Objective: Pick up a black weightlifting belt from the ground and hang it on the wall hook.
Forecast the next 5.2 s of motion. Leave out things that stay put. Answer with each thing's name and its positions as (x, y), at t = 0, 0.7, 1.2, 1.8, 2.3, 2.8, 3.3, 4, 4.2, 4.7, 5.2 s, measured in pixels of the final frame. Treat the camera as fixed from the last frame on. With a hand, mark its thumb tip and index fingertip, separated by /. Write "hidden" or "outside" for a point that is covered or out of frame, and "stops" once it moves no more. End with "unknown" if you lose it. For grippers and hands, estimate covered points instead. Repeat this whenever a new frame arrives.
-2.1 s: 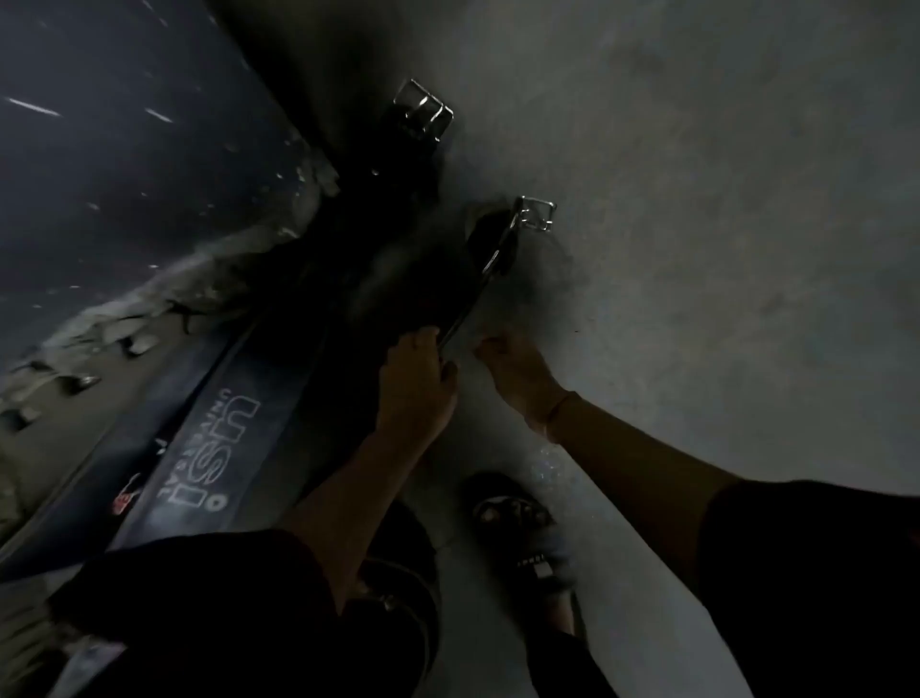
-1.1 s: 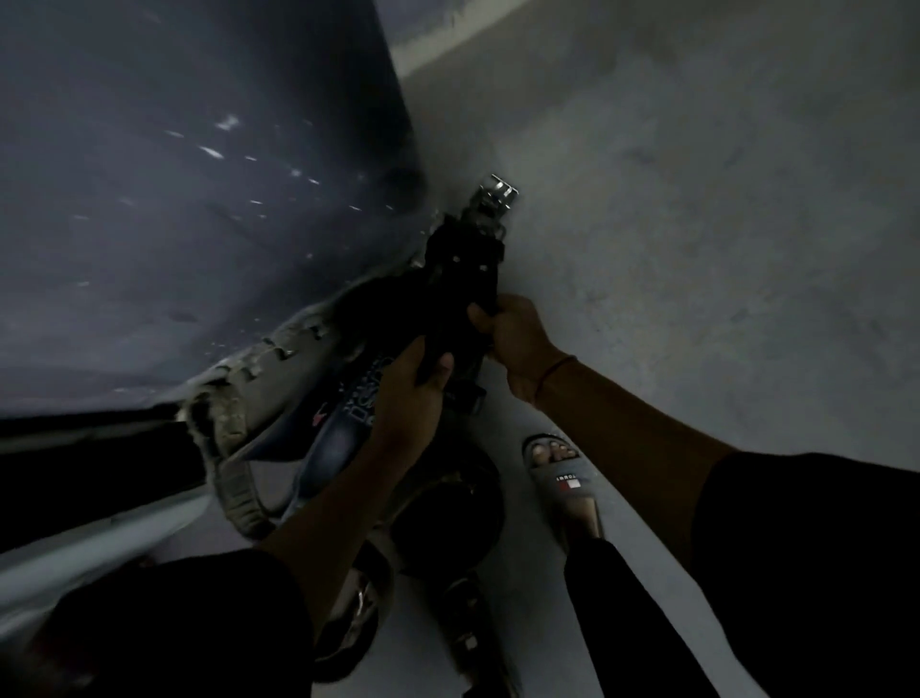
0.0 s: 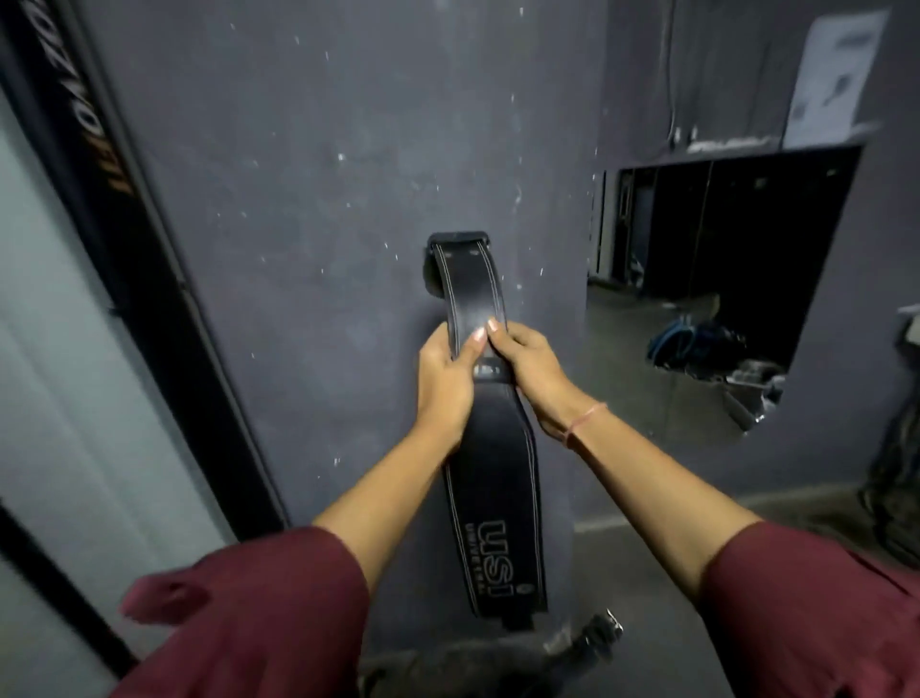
black USI leather weightlifting belt: (494, 496) (446, 411) (434, 393) (437, 403) (452, 363) (450, 326) (459, 321) (468, 354) (457, 326) (436, 237) (429, 254)
left hand: (482, 336)/(485, 326) (453, 180)/(458, 187) (411, 159)/(416, 153) (419, 164)/(424, 179) (386, 158)/(387, 193) (451, 347)/(442, 354) (477, 483)/(459, 453) (469, 280)/(463, 279) (459, 231)/(454, 233) (414, 92)/(409, 116) (390, 99)/(385, 146)
right hand: (485, 326)/(475, 343) (455, 325)/(450, 307) (453, 411)/(443, 397) (446, 460)/(450, 453) (430, 171)/(423, 179) (447, 126)/(449, 136) (458, 118)/(459, 138) (473, 159)/(464, 176) (469, 218)/(465, 224) (459, 508)/(458, 467) (465, 519)/(456, 471)

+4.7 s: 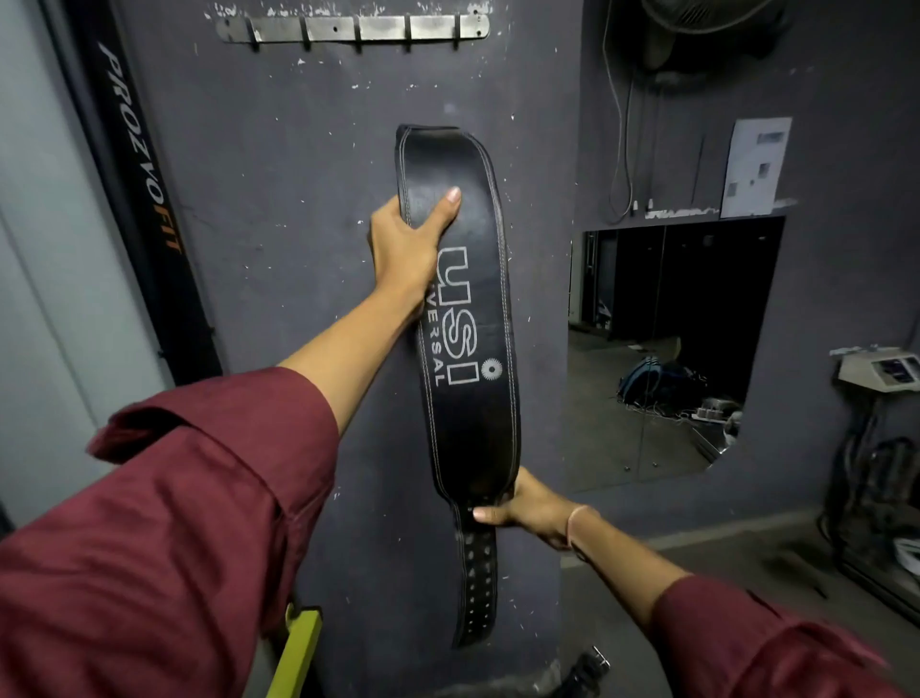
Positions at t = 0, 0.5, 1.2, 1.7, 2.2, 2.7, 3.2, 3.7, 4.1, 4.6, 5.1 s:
black USI leather weightlifting belt: (463, 295) (458, 308) (466, 372) (500, 449) (474, 485) (494, 489) (502, 485) (468, 452) (474, 351) (483, 265) (462, 253)
left hand: (456, 195)/(448, 209) (437, 199)/(430, 230) (407, 189)/(457, 250) (456, 233)/(447, 226) (469, 221)/(475, 250) (409, 199)/(428, 218) (429, 222)/(432, 218) (433, 182)/(441, 209) (426, 120)/(446, 147) (431, 37)/(446, 71) (429, 25)/(440, 61)
right hand: (476, 519)/(473, 485) (484, 528)/(474, 487) (464, 244)/(473, 231) (497, 227)/(472, 291) (482, 198)/(472, 201) (467, 249)/(468, 248) (482, 219)/(496, 218) (486, 181)/(483, 194) (490, 130)/(483, 131) (490, 39)/(485, 50) (481, 33)/(477, 50)

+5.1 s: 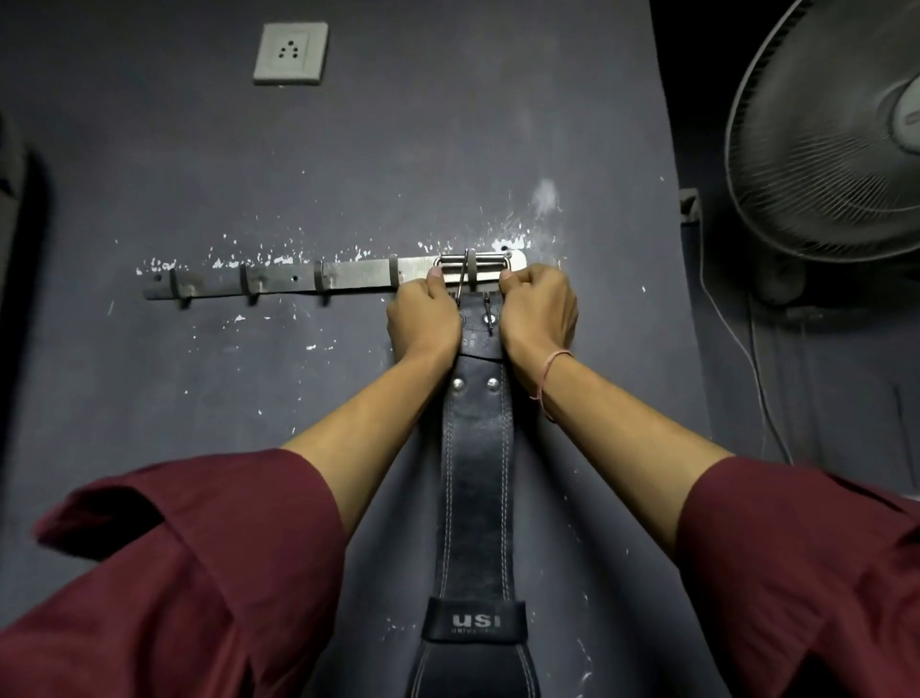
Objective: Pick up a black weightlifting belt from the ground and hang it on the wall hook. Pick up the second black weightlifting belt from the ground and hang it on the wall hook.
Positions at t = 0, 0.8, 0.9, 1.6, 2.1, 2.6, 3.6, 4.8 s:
black USI leather weightlifting belt: (474, 648) outside outside outside stops
left hand: (426, 262)/(439, 308) (458, 517)/(446, 521) (455, 584)/(433, 567) unknown
right hand: (511, 269)/(507, 290) (489, 540)/(504, 511) (494, 599)/(518, 564) unknown

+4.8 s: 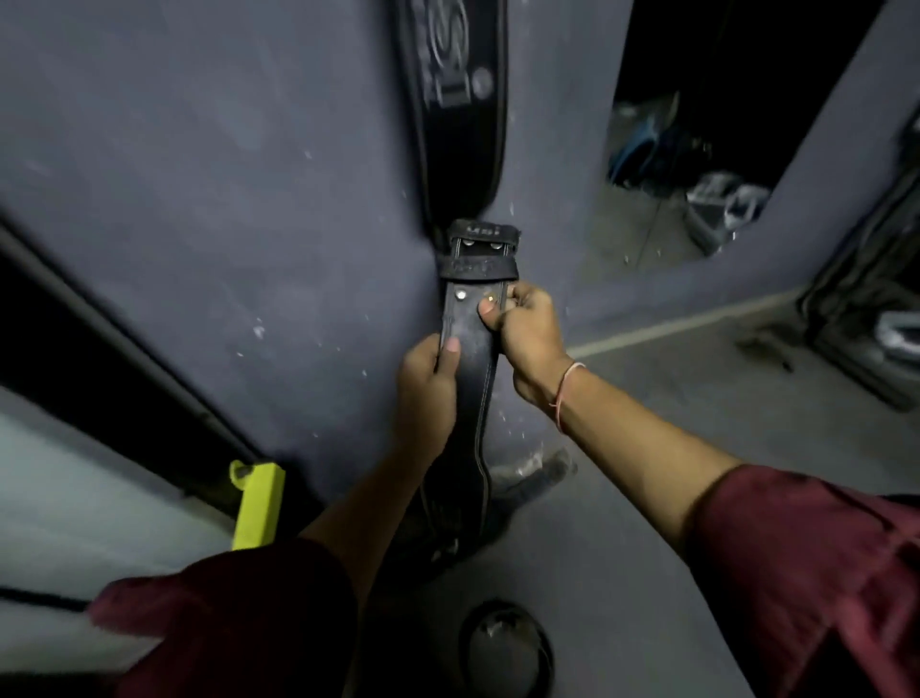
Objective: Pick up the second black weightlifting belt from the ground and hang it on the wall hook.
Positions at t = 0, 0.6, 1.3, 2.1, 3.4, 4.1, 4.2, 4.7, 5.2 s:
black USI leather weightlifting belt: (454, 496) (569, 455) (595, 116) hidden hidden hidden hidden outside (384, 216)
left hand: (452, 338)/(459, 370) outside unknown
right hand: (482, 307)/(477, 304) outside unknown

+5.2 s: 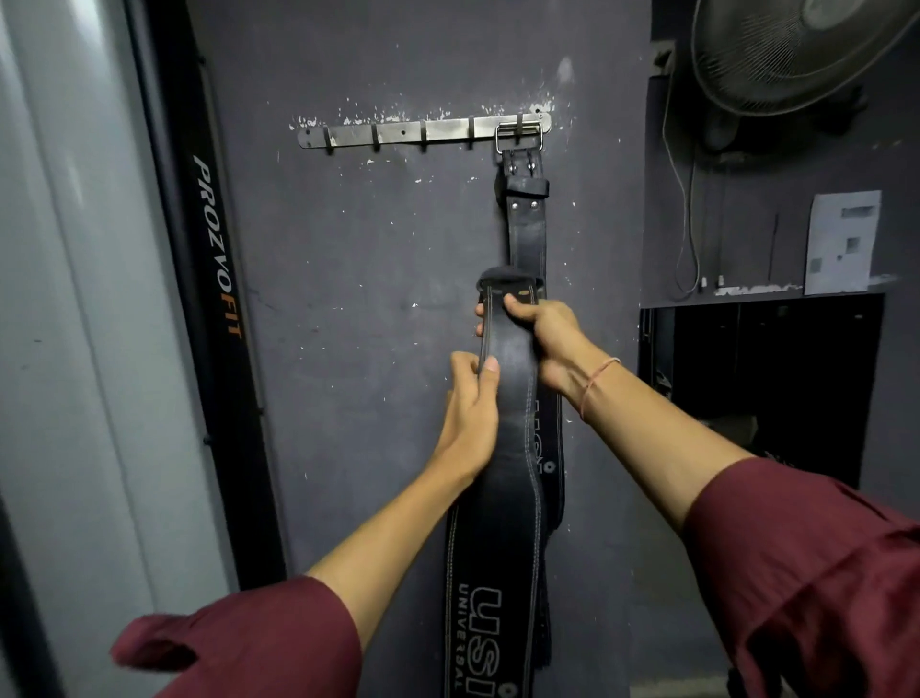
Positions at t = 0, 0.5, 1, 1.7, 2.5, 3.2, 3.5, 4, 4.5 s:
black USI leather weightlifting belt: (493, 590) (507, 619) (538, 610) (447, 582) (509, 441) (468, 370) (450, 372) (475, 385) (485, 416)
left hand: (493, 357)/(495, 377) (440, 274)/(478, 293) (458, 279)/(464, 295) (413, 261)/(434, 275) (456, 211)/(471, 218) (446, 123)/(454, 134) (447, 128)/(454, 143) (448, 172)/(449, 189) (457, 315)/(457, 318)
right hand: (506, 303)/(484, 311) (485, 387)/(477, 362) (526, 361)/(520, 313) (488, 261)/(465, 278) (519, 199)/(509, 224) (496, 122)/(491, 143) (489, 129)/(489, 147) (491, 190)/(487, 180) (490, 325)/(495, 302)

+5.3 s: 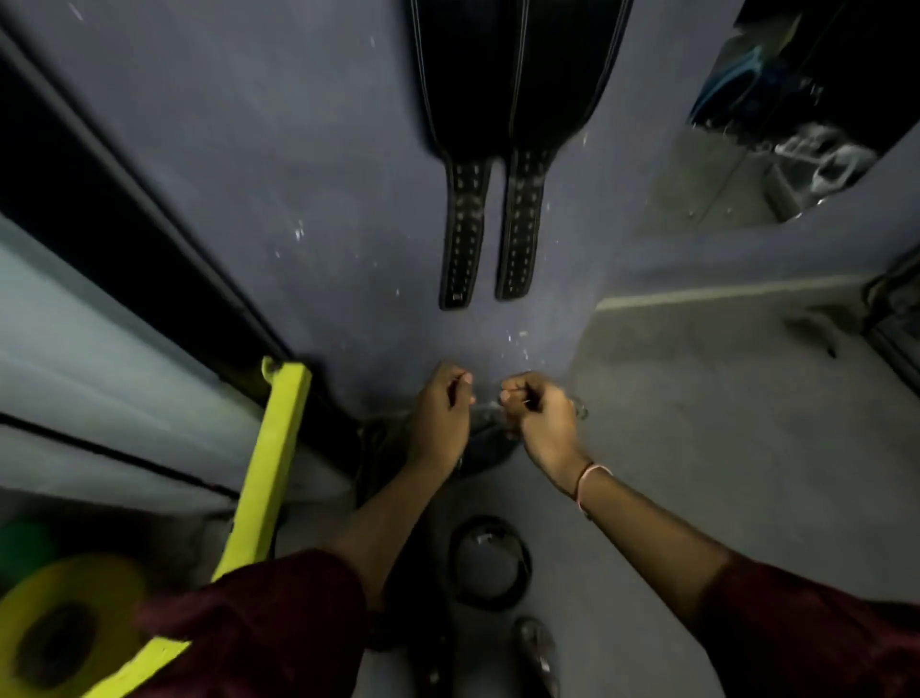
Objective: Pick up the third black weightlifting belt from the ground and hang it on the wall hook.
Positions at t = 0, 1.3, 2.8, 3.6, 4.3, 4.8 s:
black weightlifting belt with red logo: (474, 449) (474, 449) (479, 454) (491, 445) (602, 234) (553, 235)
left hand: (464, 380)/(468, 390) (540, 429)/(532, 425) (518, 424)/(517, 415) (517, 48)/outside unknown
right hand: (516, 407)/(502, 400) (557, 429)/(555, 429) (534, 388)/(537, 386) outside unknown

